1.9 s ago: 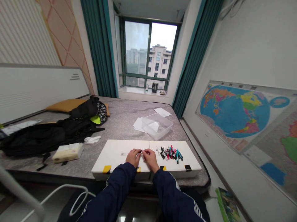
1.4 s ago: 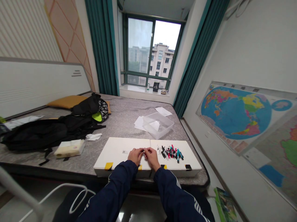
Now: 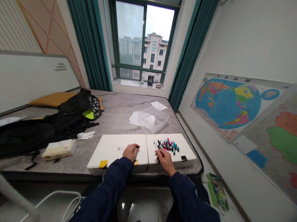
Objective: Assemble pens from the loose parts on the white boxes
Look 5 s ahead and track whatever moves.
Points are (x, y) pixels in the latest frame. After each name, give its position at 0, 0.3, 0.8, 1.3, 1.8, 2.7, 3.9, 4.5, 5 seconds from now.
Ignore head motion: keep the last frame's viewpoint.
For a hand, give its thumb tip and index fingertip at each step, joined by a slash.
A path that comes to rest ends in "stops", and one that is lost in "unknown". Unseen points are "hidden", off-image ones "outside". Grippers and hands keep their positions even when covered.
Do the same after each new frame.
black pen grip section: (137, 147) (137, 147) (138, 147) (137, 147) (138, 148) (137, 147) (137, 146) (130, 143) (130, 143)
thin pen refill: hidden hidden hidden (150, 141) (144, 144) (142, 145) (139, 144) (129, 138) (127, 138)
left hand: (138, 149)/(139, 147) (138, 149)/(138, 147) (138, 149)/(138, 147) (139, 149)/(138, 147) (139, 149)/(139, 147) (138, 149)/(139, 147) (137, 148)/(138, 145) (132, 144)/(131, 143) (132, 145)/(132, 143)
right hand: (159, 151)/(156, 153) (169, 145)/(167, 145) (161, 147)/(159, 148) (156, 137)/(155, 137) (148, 141)/(147, 142) (145, 143)/(143, 144) (154, 140)/(154, 136) (166, 142)/(164, 142) (158, 145)/(155, 144)

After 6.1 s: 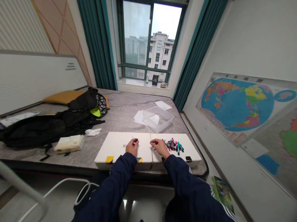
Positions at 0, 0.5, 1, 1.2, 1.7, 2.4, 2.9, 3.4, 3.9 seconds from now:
right hand: (151, 143)/(150, 142) (143, 143)/(143, 143) (142, 144)/(142, 143) stops

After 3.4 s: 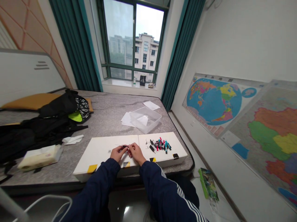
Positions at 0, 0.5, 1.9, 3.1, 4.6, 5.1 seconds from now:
thin pen refill: hidden (118, 144) hidden (122, 141) (124, 141) (125, 141)
right hand: (129, 145)/(130, 148) (128, 146)/(129, 149) (128, 147)/(129, 148) (127, 150)/(126, 150) (154, 140)/(153, 140) (152, 140)/(153, 140)

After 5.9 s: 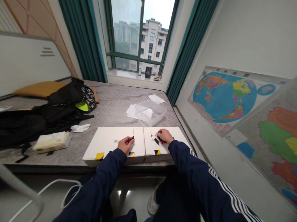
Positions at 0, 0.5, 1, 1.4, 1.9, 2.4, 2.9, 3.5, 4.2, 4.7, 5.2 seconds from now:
teal pen barrel: hidden hidden hidden hidden hidden (171, 140) (171, 140) (171, 140) (171, 140) (172, 138) (157, 136)
right hand: (159, 133)/(158, 133) (162, 129)/(162, 130) (157, 135)/(155, 135) (158, 135)/(156, 135) (160, 130)/(160, 130) (171, 135)/(171, 135) (176, 138)/(177, 138) (179, 144)/(180, 146) (170, 142)/(172, 144) (171, 142)/(173, 138) (156, 138)/(157, 136)

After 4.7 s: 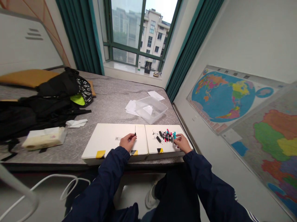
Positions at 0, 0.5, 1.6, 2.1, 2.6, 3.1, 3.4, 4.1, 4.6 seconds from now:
black pen grip section: (135, 134) (132, 135) (130, 136) (129, 134) (128, 132) (131, 137) (128, 135) (132, 138) (125, 139)
thin pen refill: (135, 129) (133, 130) (132, 132) (130, 129) (128, 128) (133, 134) (130, 130) (137, 136) (123, 134)
teal pen barrel: (175, 137) (161, 135) (145, 133) (141, 136) (141, 138) (141, 137) (143, 135) stops
left hand: (136, 137)/(136, 136) (134, 135)/(135, 136) (131, 139)/(131, 136) (131, 136)/(130, 135) (129, 134)/(129, 133) (134, 139)/(132, 138) (131, 137)/(130, 135) (132, 140)/(133, 137) (129, 140)/(129, 139)
right hand: (174, 140)/(175, 137) (160, 137)/(160, 135) (146, 136)/(146, 133) (144, 138)/(143, 136) (143, 139)/(144, 137) (145, 138)/(145, 136) (148, 137)/(147, 135) (150, 137)/(150, 135) (145, 139)/(149, 138)

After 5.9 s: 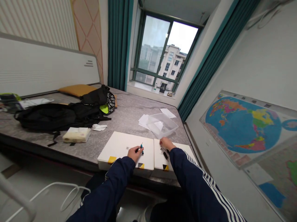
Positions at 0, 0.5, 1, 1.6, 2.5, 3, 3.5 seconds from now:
small white pen plunger: hidden (151, 142) (145, 146) (145, 148) hidden hidden hidden
right hand: (163, 145)/(161, 145) (153, 142)/(153, 142) (146, 147)/(144, 146) (149, 145)/(148, 140) (162, 153)/(159, 152) (151, 145)/(151, 145) (146, 145)/(144, 144)

